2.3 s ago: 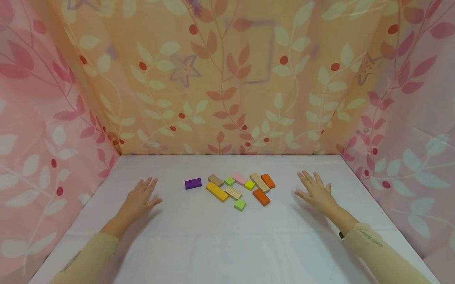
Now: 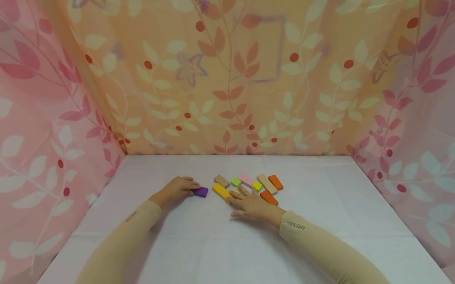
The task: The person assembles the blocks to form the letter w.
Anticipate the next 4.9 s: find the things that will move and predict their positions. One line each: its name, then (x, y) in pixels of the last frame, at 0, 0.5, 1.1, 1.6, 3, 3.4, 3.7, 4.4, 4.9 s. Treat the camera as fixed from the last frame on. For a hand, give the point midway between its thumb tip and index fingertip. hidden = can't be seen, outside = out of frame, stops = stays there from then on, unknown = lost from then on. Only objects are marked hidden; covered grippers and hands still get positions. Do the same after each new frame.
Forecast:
long yellow block: (222, 193) (222, 193) (222, 193) (222, 193) (220, 205) (216, 209) (215, 210) (210, 212) (209, 212)

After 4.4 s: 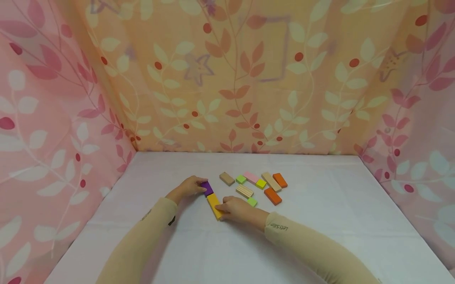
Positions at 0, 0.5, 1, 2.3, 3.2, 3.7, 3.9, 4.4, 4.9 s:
small green square block: (252, 202) (252, 202) (252, 202) (252, 202) (250, 205) (249, 207) (246, 209) (238, 217) (231, 222)
right hand: (215, 216) (214, 215) (213, 216) (248, 200) (249, 207) (248, 210) (244, 213) (237, 220) (230, 225)

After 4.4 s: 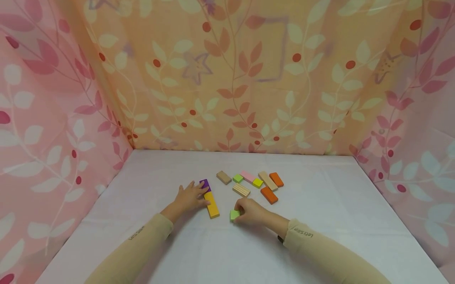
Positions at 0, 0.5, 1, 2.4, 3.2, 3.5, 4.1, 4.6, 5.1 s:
small green square block: (235, 215) (227, 220) (224, 221) stops
right hand: (233, 219) (227, 224) (224, 220) (223, 218) (243, 191) (243, 194) (244, 196) (246, 193) (244, 188)

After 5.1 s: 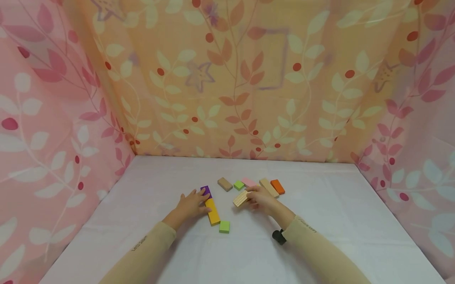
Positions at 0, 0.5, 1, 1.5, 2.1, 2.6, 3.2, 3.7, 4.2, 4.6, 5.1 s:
striped wooden block: (242, 198) (239, 210) (238, 216) stops
short tan wooden block: (225, 184) (225, 184) (225, 184) (225, 184) (225, 184) (225, 184) (225, 184) (225, 184) (225, 185) (226, 183) (238, 184)
right hand: (245, 194) (242, 206) (239, 212) (237, 212) (236, 212) (236, 209) (229, 185) (226, 186) (226, 188) (228, 185) (240, 185)

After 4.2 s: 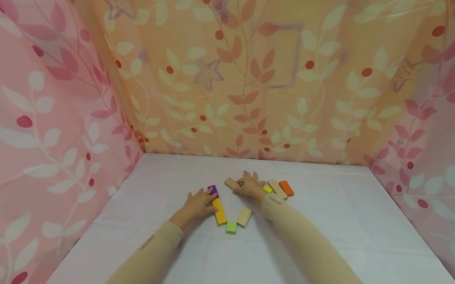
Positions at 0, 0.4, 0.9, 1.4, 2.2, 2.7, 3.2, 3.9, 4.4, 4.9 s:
short tan wooden block: (232, 185) (234, 183) (246, 185) (255, 194) (252, 199) stops
right hand: (233, 188) (236, 186) (248, 186) (257, 189) (249, 197) (250, 202) stops

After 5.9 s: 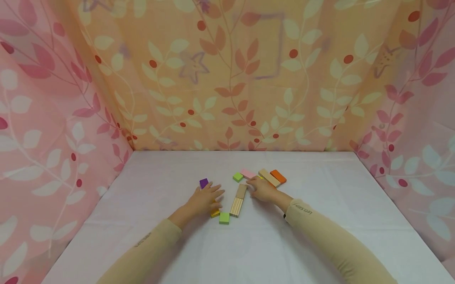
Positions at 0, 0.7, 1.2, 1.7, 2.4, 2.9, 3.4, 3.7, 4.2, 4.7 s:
small green square block: (237, 177) (237, 177) (238, 177) (243, 170) (249, 173) (252, 180) stops
left hand: (223, 200) (242, 204) unknown
right hand: (248, 190) (240, 174) (238, 177) (245, 172) (248, 178) (253, 184) (253, 185) (250, 184) (251, 184) (257, 180)

